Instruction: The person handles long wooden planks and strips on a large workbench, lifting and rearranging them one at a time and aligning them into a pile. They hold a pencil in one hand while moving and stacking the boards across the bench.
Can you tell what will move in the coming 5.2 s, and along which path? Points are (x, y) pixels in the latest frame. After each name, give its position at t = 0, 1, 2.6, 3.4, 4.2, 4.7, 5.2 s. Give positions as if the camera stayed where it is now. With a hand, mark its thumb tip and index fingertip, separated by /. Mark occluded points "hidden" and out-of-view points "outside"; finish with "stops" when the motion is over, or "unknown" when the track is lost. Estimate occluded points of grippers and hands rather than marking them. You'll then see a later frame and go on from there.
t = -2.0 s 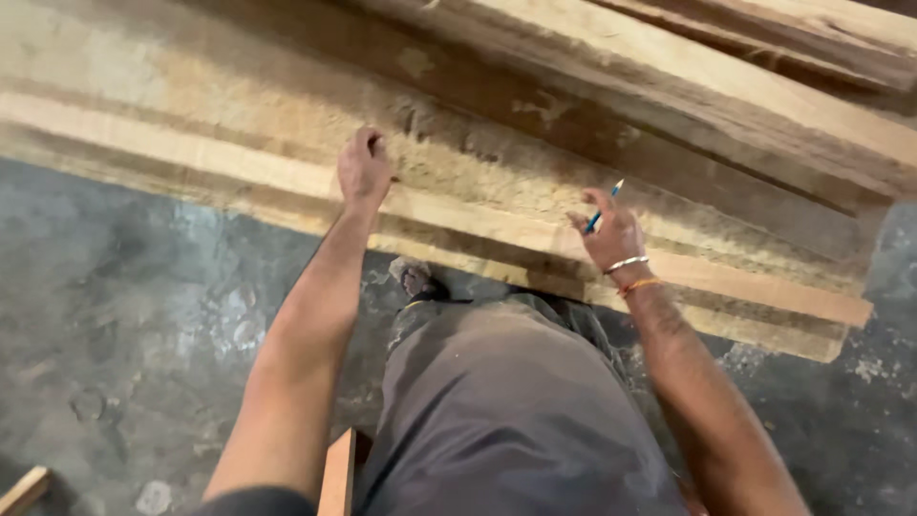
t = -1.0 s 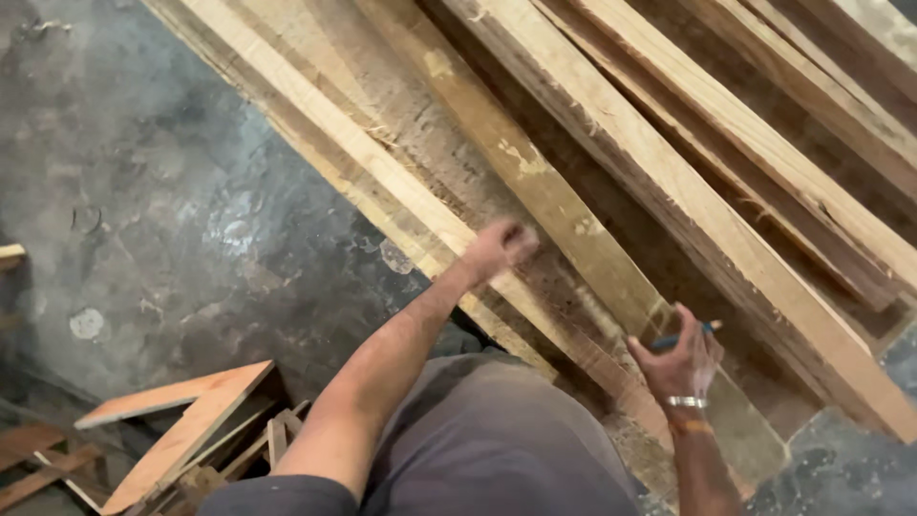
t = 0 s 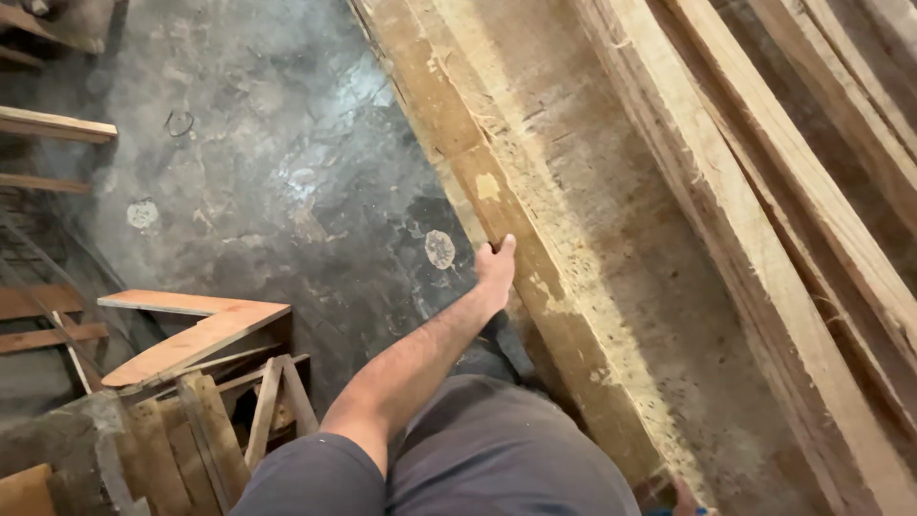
blue pencil: (673, 512) (628, 468) hidden outside outside outside outside
long brown plywood strip: (473, 165) (454, 107) (457, 118) (460, 128) (473, 195) (471, 188) (468, 169)
left hand: (511, 232)/(507, 240) (486, 165)/(476, 173) (486, 188)/(481, 194) (468, 179)/(463, 187) (460, 159)/(455, 169) stops
right hand: (638, 461)/(687, 437) (586, 469)/(638, 442) (606, 439)/(651, 416) outside outside/(653, 514) outside/(664, 514) outside/(655, 515)

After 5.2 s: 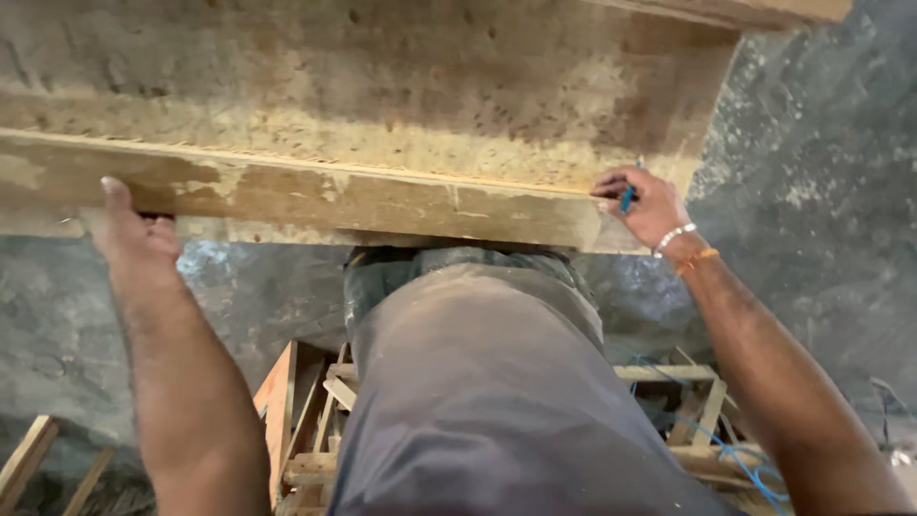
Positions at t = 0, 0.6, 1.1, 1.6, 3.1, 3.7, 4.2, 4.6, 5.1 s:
blue pencil: (630, 192) (635, 190) (634, 191) (627, 198) (210, 127) outside outside outside outside
long brown plywood strip: (100, 175) (114, 173) (112, 173) (110, 173) (52, 130) (76, 169) outside outside outside
left hand: (102, 169)/(122, 173) (105, 165)/(121, 171) (106, 172)/(127, 183) (105, 165)/(126, 168) (179, 139)/(194, 142) outside outside outside outside
right hand: (602, 205)/(603, 184) (605, 205)/(605, 189) (606, 205)/(603, 192) (606, 206)/(598, 186) (195, 144)/(180, 118) outside outside outside outside

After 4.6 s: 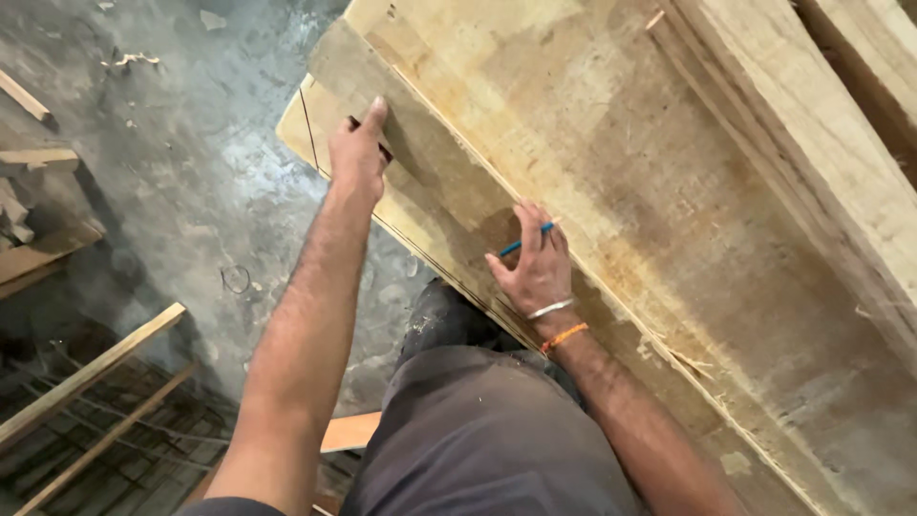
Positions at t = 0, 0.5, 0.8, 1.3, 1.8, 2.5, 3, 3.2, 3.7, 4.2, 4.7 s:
blue pencil: (527, 239) (529, 243) (529, 243) (529, 249) (526, 253) (491, 136) (442, 105) (458, 105) (441, 109) (506, 170) (608, 263)
long brown plywood strip: (673, 401) (671, 391) (672, 391) (670, 387) (665, 382) (665, 383) (579, 316) (589, 323) (596, 342) (627, 363) (688, 399)
left hand: (380, 98)/(380, 107) (380, 112)/(379, 130) (380, 105)/(366, 111) (380, 87)/(387, 79) (382, 87)/(388, 81) (384, 88)/(392, 80) (388, 88)/(394, 81) (387, 91)/(393, 84) (388, 86)/(393, 77) (468, 161)/(416, 93) (536, 216)/(474, 141)
right hand: (490, 257)/(519, 206) (491, 262)/(520, 216) (491, 262)/(518, 223) (494, 264)/(518, 230) (491, 267)/(516, 240) (465, 120)/(466, 119) (426, 112)/(428, 94) (461, 96)/(451, 96) (446, 112)/(441, 110) (514, 178)/(499, 170) (608, 272)/(600, 261)

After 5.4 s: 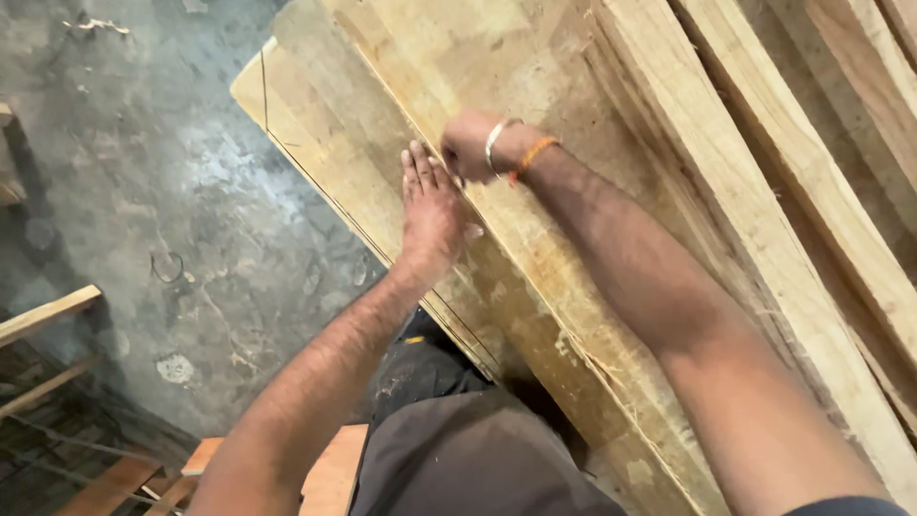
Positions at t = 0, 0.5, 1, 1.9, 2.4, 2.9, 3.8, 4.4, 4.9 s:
blue pencil: (470, 182) (415, 110) (433, 147) (571, 320) (540, 273) (476, 205) (524, 255) (554, 288) hidden
long brown plywood strip: (595, 401) (583, 392) (599, 407) (673, 513) (653, 483) (594, 427) (552, 362) (606, 407) (602, 416)
left hand: (474, 231)/(428, 160) (473, 227)/(426, 153) (470, 225)/(425, 151) (558, 324)/(506, 252) (554, 329)/(502, 259) (517, 296)/(509, 258) (527, 301)/(493, 239) (572, 354)/(534, 295) (579, 361)/(535, 300)
right hand: (461, 168)/(461, 175) (411, 107)/(404, 97) (431, 152)/(428, 139) (572, 329)/(564, 316) (545, 282)/(536, 269) (480, 212)/(472, 196) (540, 302)/(531, 294) (555, 289)/(549, 276) (547, 308)/(536, 290)

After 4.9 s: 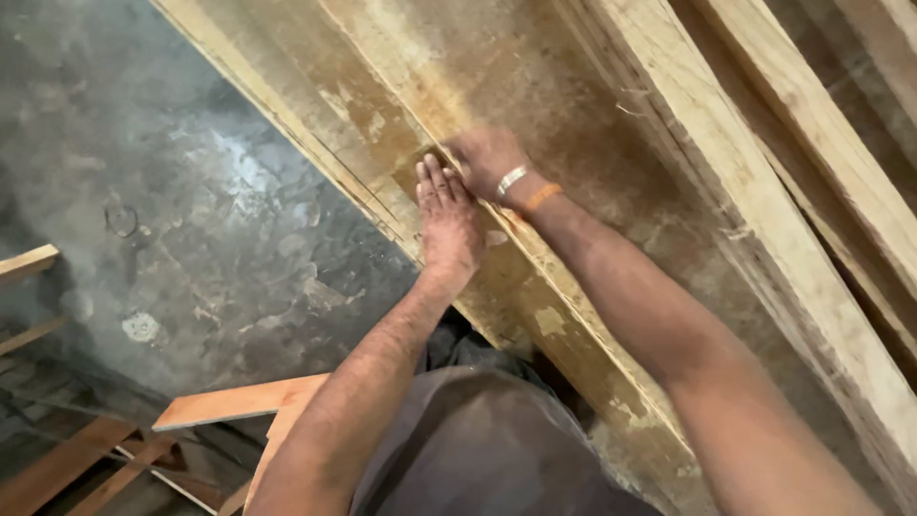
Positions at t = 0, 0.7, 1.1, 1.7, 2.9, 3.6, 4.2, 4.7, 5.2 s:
blue pencil: hidden hidden hidden (612, 362) (399, 87) (646, 395) (581, 315) (654, 384) (663, 387)
long brown plywood strip: (523, 287) (523, 289) (522, 292) (516, 289) (523, 291) (510, 284) (505, 267) (512, 250) (524, 270)
left hand: (499, 235)/(445, 168) (502, 236)/(443, 167) (503, 237)/(441, 170) (493, 235)/(433, 164) (505, 246)/(445, 180) (492, 230)/(427, 157) (575, 341)/(524, 271) (571, 311)/(526, 242) (636, 386)/(602, 329)
right hand: (453, 168)/(440, 151) (622, 358)/(614, 354) (430, 125)/(429, 133) (629, 382)/(611, 359) (390, 87)/(385, 88) (660, 411)/(638, 392) (593, 332)/(575, 309) (655, 393)/(646, 375) (648, 402)/(648, 376)

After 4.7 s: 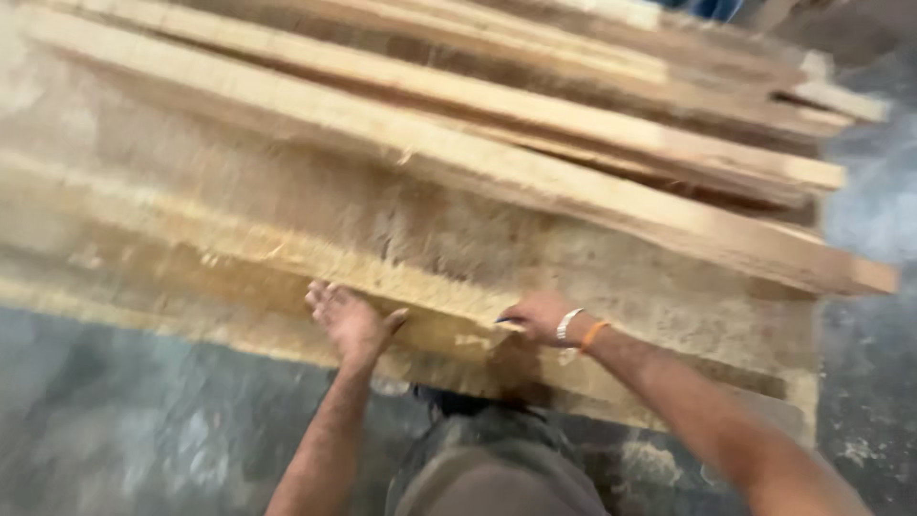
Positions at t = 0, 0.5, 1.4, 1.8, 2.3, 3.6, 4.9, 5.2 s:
blue pencil: (509, 321) (513, 317) (522, 310) (582, 342) (610, 349) (417, 304) (660, 370) (605, 356)
long brown plywood strip: (318, 294) (325, 297) (331, 305) (338, 307) (345, 307) (337, 309) (348, 310) (360, 310)
left hand: (405, 312)/(328, 283) (505, 336)/(438, 309) (506, 350)/(433, 326) (508, 354)/(434, 329) (509, 358)/(436, 331) (520, 356)/(455, 330) (505, 354)/(464, 315) (549, 354)/(543, 351)
right hand: (512, 327)/(501, 321) (500, 333)/(488, 314) (534, 327)/(516, 314) (579, 366)/(573, 355) (607, 370)/(603, 360) (425, 306)/(410, 304) (672, 374)/(647, 370) (619, 360)/(597, 353)

